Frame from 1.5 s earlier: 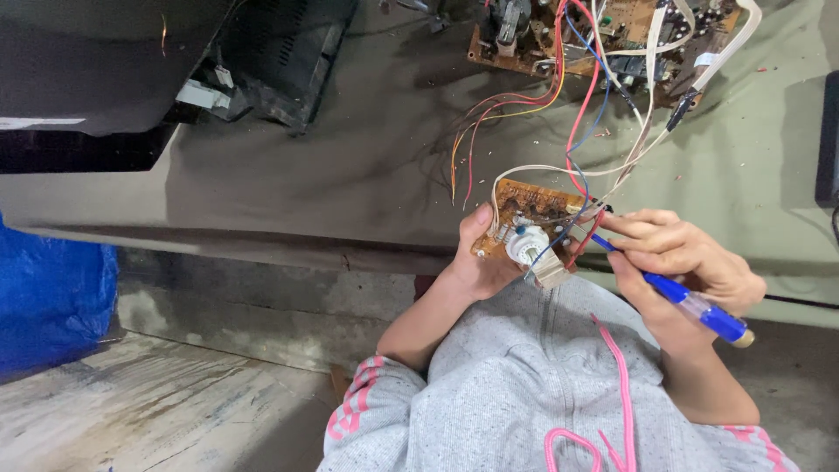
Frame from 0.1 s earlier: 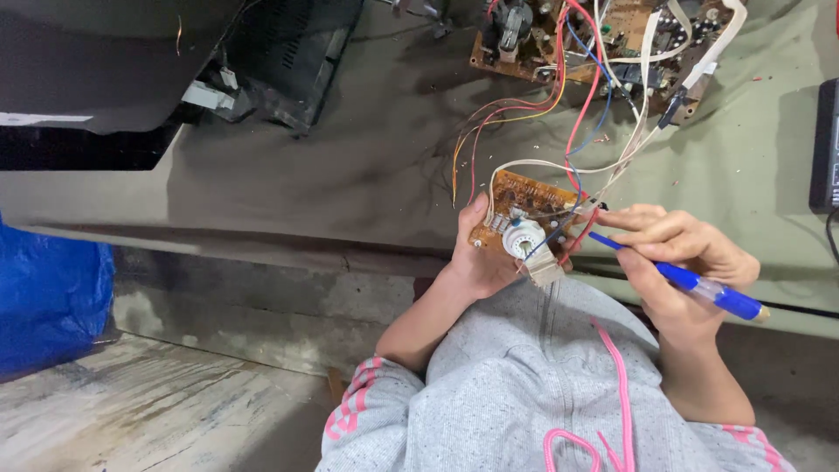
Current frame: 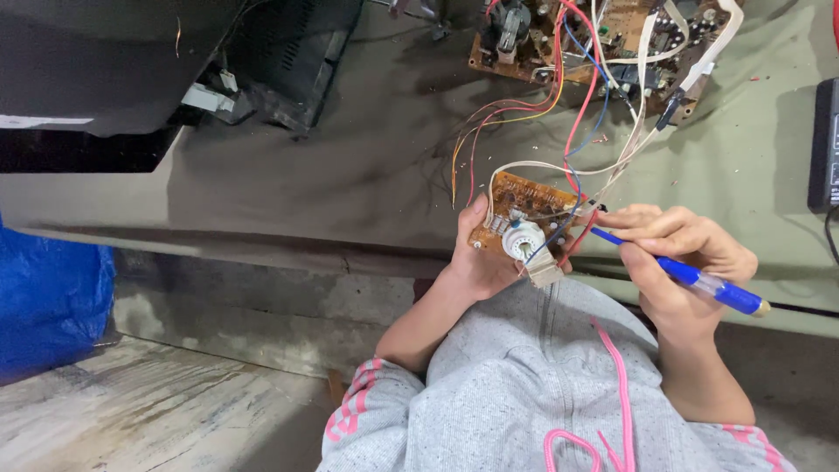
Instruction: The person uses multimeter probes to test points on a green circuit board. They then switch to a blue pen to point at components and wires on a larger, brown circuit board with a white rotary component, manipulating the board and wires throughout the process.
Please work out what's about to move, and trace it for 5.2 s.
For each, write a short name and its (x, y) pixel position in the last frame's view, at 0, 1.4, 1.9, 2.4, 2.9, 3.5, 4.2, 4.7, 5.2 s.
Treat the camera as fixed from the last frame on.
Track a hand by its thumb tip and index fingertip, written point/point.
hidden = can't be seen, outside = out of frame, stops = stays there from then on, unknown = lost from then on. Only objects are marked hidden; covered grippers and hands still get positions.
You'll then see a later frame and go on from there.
blue pen: (680, 271) (685, 274) (692, 277) (688, 273) (679, 281) (684, 275) (695, 273) (689, 277) (685, 299)
left hand: (490, 201)/(571, 209) (494, 210)/(572, 218) (497, 213)/(572, 220) (493, 211)/(570, 219) (494, 213)/(571, 221) (494, 215)/(569, 220) (499, 217)/(573, 222) (496, 217)/(571, 222) (501, 222)/(568, 222)
right hand: (621, 245)/(642, 252) (622, 247)/(645, 253) (618, 245)/(650, 260) (629, 246)/(653, 252) (620, 250)/(644, 258) (627, 251)/(649, 256) (645, 253)/(666, 255) (628, 253)/(652, 256) (612, 255)/(639, 267)

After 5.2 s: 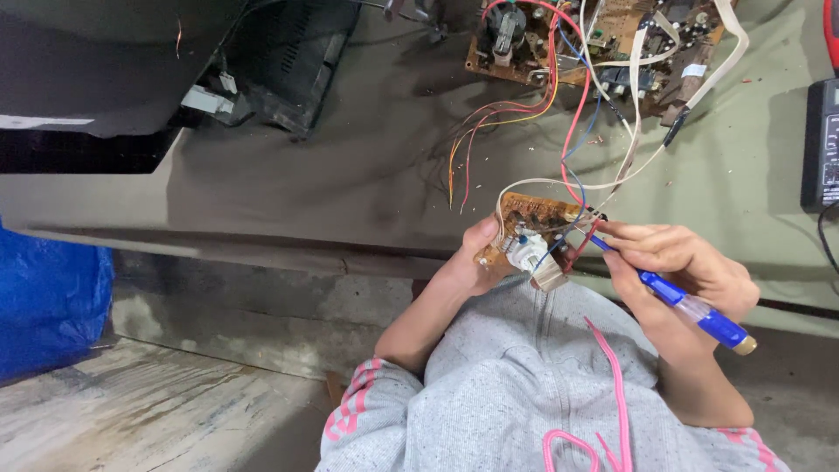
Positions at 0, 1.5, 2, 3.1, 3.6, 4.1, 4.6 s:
blue pen: (675, 296) (675, 281) (667, 274) (668, 275) (668, 270) (667, 276) (669, 277)
right hand: (604, 253)/(630, 265) (611, 249)/(635, 261) (613, 247)/(632, 258) (615, 253)/(632, 256) (626, 261)/(645, 258) stops

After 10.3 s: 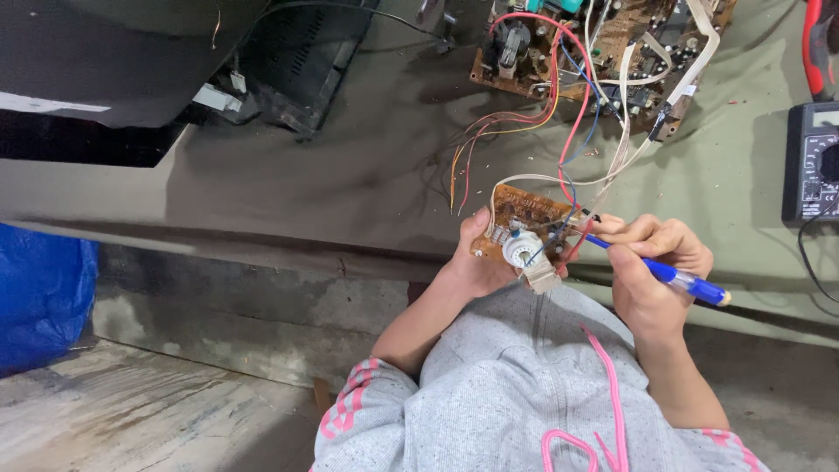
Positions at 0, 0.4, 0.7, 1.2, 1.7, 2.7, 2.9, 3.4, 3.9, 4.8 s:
blue pen: (659, 271) (660, 276) (661, 275) (662, 276) (662, 276) (661, 295) (661, 297) (666, 277) (670, 282) (662, 284)
right hand: (613, 253)/(636, 256) (616, 257)/(638, 260) (617, 258)/(640, 261) (618, 258)/(640, 262) (620, 257)/(641, 261) (607, 273)/(629, 278) (608, 275)/(627, 276) (625, 262)/(648, 264) (633, 269)/(652, 267) (614, 265)/(634, 271)

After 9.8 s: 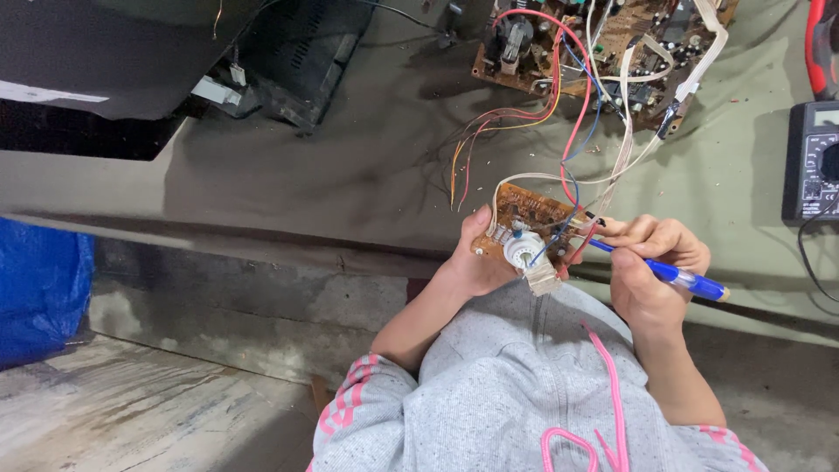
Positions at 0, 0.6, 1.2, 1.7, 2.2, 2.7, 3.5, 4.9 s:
blue pen: (659, 269) (660, 271) (658, 287) (655, 273) (655, 270) (654, 276) (655, 278) (665, 270)

